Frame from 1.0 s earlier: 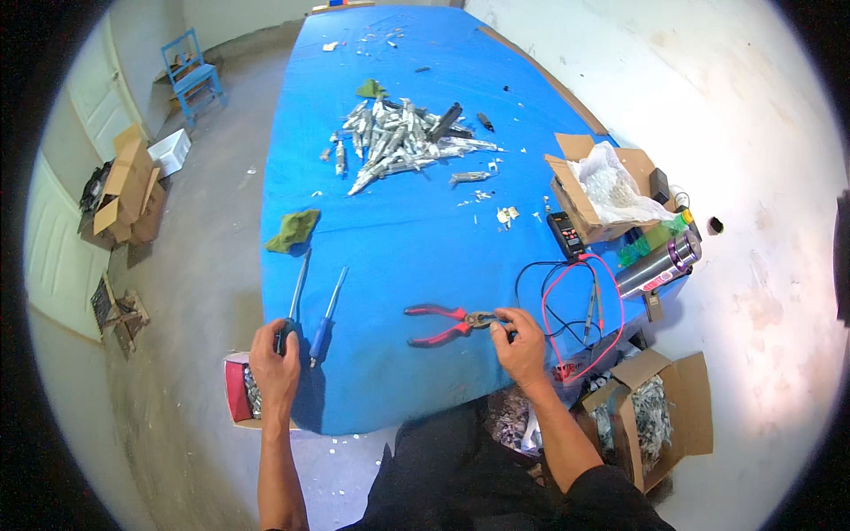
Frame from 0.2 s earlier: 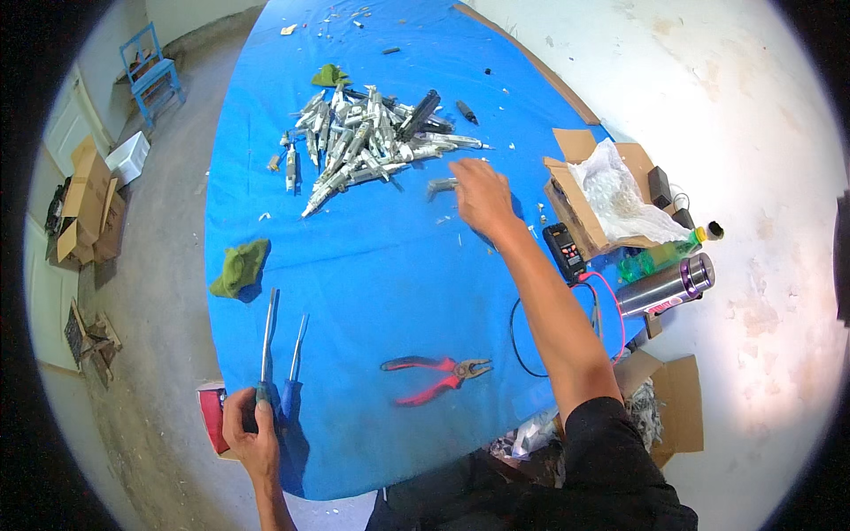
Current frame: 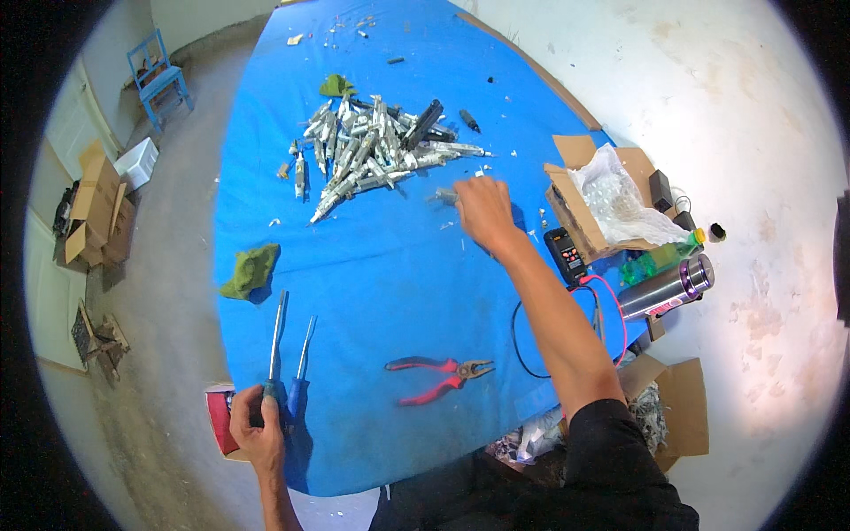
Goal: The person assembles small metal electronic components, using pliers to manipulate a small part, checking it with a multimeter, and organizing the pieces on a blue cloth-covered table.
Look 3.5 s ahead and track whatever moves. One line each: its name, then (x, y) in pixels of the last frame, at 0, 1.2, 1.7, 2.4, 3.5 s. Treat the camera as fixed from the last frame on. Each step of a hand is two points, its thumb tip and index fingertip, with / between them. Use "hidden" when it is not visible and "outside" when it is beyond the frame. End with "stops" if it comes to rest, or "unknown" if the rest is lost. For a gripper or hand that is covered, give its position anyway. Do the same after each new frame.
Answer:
small silver metal component: (448, 196) (454, 528) outside (430, 527) (427, 460)
left hand: (266, 398)/(261, 393) (432, 526)/(433, 507) (420, 523)/(433, 519) (389, 505)/(414, 507) (236, 347)/(220, 327)
right hand: (462, 204)/(461, 193) (439, 527)/(439, 511) outside/(442, 524) outside/(419, 513) (436, 480)/(419, 463)

